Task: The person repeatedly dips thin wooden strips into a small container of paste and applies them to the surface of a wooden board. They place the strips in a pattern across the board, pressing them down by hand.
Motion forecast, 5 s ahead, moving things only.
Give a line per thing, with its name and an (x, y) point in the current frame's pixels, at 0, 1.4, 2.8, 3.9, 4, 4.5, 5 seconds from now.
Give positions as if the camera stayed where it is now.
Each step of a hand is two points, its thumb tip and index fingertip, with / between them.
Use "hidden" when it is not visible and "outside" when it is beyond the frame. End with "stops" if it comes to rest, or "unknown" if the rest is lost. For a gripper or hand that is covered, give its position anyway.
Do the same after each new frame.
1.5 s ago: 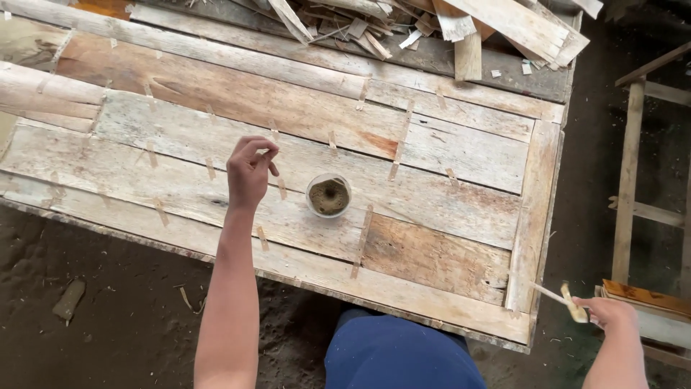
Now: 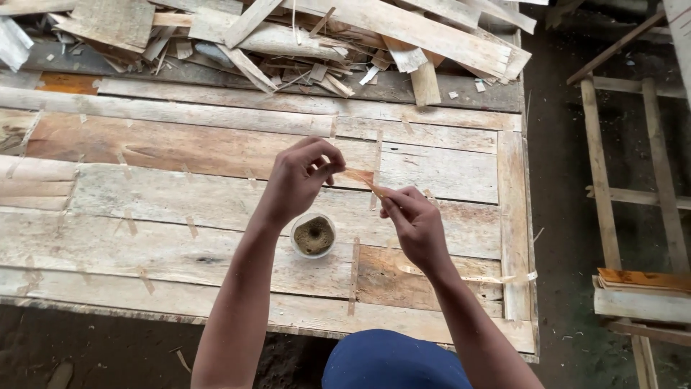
thin tan perforated strip: (376, 189) (502, 191) (481, 185) (482, 184) (483, 185) (492, 205) (495, 215)
left hand: (343, 163)/(344, 163) (513, 130)/(502, 134) (493, 138)/(489, 129) (500, 155)/(498, 132) (501, 157)/(498, 132) (503, 167)/(501, 129) (500, 169)/(500, 147)
right hand: (386, 200)/(380, 188) (519, 166)/(527, 170) (500, 159)/(506, 162) (497, 171)/(506, 168) (497, 171)/(506, 169) (496, 198)/(501, 196) (497, 205)/(501, 206)

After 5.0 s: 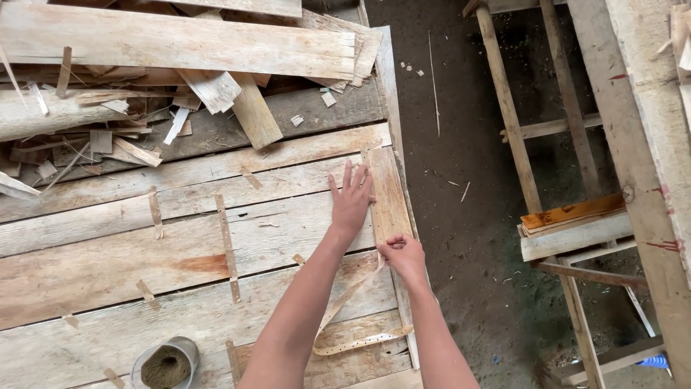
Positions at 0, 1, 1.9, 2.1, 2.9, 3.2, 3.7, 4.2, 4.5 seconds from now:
thin tan perforated strip: (379, 263) (394, 305) (397, 313) (397, 316) (401, 329) (402, 347) (415, 382) (413, 374) (419, 388)
left hand: (374, 201)/(369, 173) (382, 231)/(374, 190) (390, 251)/(381, 211) (392, 255)/(384, 224) (399, 294)/(382, 249) (400, 302)/(382, 255) (406, 329)/(386, 277) (399, 308)/(389, 276) (397, 302)/(389, 274)
right hand: (378, 251)/(385, 245) (387, 278)/(385, 277) (392, 294)/(387, 295) (393, 297)/(389, 300) (395, 334)/(396, 329) (402, 352)/(402, 346) (414, 386)/(412, 378) outside outside

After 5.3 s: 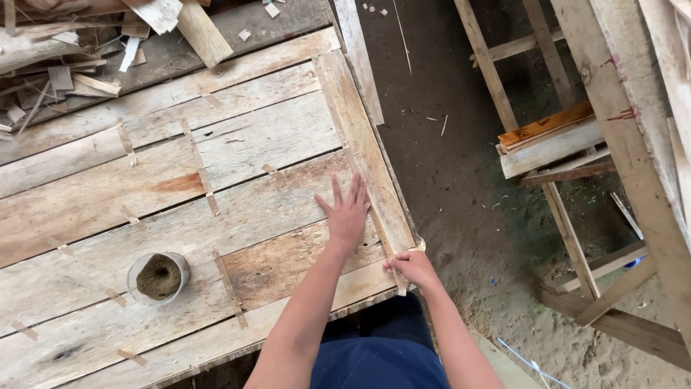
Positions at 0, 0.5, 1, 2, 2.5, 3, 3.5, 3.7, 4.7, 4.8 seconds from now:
thin tan perforated strip: (392, 263) (393, 263) (395, 273) (405, 284) (412, 287) (410, 270) (400, 264) (399, 264) (382, 291) (374, 294)
left hand: (370, 207)/(364, 183) (381, 244)/(380, 224) (388, 241)/(380, 225) (401, 261)/(380, 226) (399, 265)/(380, 227) (400, 265)/(382, 227) (404, 268)/(382, 227) (404, 268)/(380, 226) (388, 282)/(384, 278) (378, 282)/(375, 281)
right hand: (388, 263)/(388, 264) (387, 259)/(387, 262) (387, 256)/(387, 259) (405, 299)/(407, 290) (435, 293)/(432, 289) (407, 270)/(413, 266) (401, 268)/(399, 267) (402, 269)/(399, 270) (404, 268)/(390, 279) (393, 256)/(382, 275)

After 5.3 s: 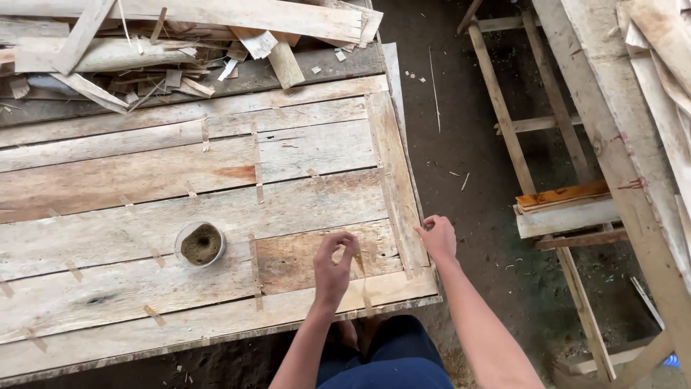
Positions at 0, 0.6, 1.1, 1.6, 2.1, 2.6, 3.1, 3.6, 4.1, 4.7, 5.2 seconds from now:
thin tan perforated strip: (361, 268) (361, 249) (345, 240) (324, 209) (318, 199) (319, 196) (321, 204) (325, 223) (328, 236) (326, 262) (271, 267)
left hand: (357, 242)/(355, 237) (358, 223)/(354, 220) (336, 213)/(336, 213) (313, 194)/(314, 196) (307, 184)/(307, 188) (309, 181)/(309, 184) (311, 190)/(311, 190) (312, 202)/(312, 202) (312, 212)/(313, 213) (309, 228)/(308, 227) (261, 258)/(259, 254)
right hand: (414, 229)/(423, 225) (421, 222)/(423, 225) (375, 176)/(378, 160) (391, 34)/(383, 14) (360, 69)/(352, 62) (358, 67)/(348, 71) (370, 116)/(370, 135) (382, 140)/(377, 158) (386, 190)/(380, 198) (393, 211)/(389, 227) (265, 274)/(270, 266)

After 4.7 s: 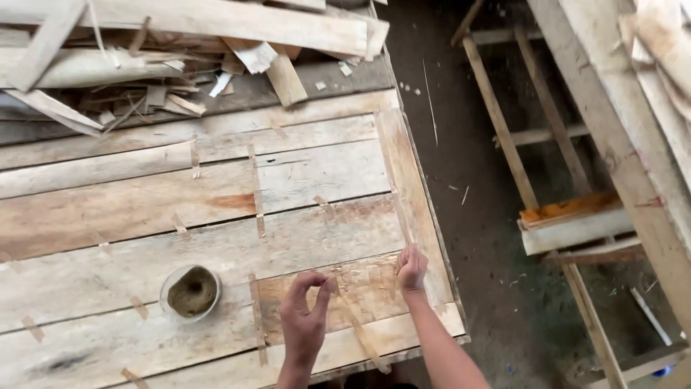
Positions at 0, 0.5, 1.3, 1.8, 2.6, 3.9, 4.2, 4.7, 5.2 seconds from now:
thin tan perforated strip: (352, 319) (286, 331) (253, 342) (234, 328) (186, 287) (262, 352) (220, 364) (217, 361) (200, 362)
left hand: (329, 277)/(327, 275) (274, 321)/(271, 315) (234, 334)/(229, 337) (203, 311)/(193, 318) (156, 297)/(145, 286) (221, 376)/(224, 347) (167, 385)/(160, 362) (135, 386)/(134, 360) (174, 388)/(180, 357)
right hand: (410, 239)/(405, 258) (279, 341)/(283, 327) (262, 354)/(267, 331) (238, 336)/(255, 312) (194, 296)/(208, 281) (266, 361)/(278, 358) (222, 371)/(235, 367) (221, 370)/(231, 366) (205, 370)/(216, 367)

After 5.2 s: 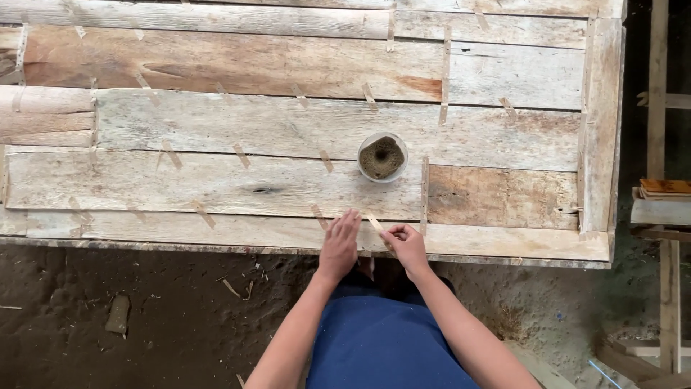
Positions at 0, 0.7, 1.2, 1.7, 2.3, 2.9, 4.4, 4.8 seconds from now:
thin tan perforated strip: (376, 225) (380, 236) (380, 235) (381, 237) (383, 238) (428, 237) (461, 252) (468, 233)
left hand: (350, 239)/(361, 216) (370, 233)/(378, 216) (375, 222)/(378, 215) (383, 222)/(374, 219) (387, 228)/(376, 218) (424, 228)/(421, 224) (456, 245)/(458, 237) (467, 227)/(457, 201)
right hand: (381, 231)/(388, 232) (382, 235)/(391, 233) (381, 236)/(392, 233) (382, 234)/(393, 233) (384, 238)/(393, 240) (443, 227)/(436, 222) (475, 212)/(467, 213) (465, 239)/(467, 232)

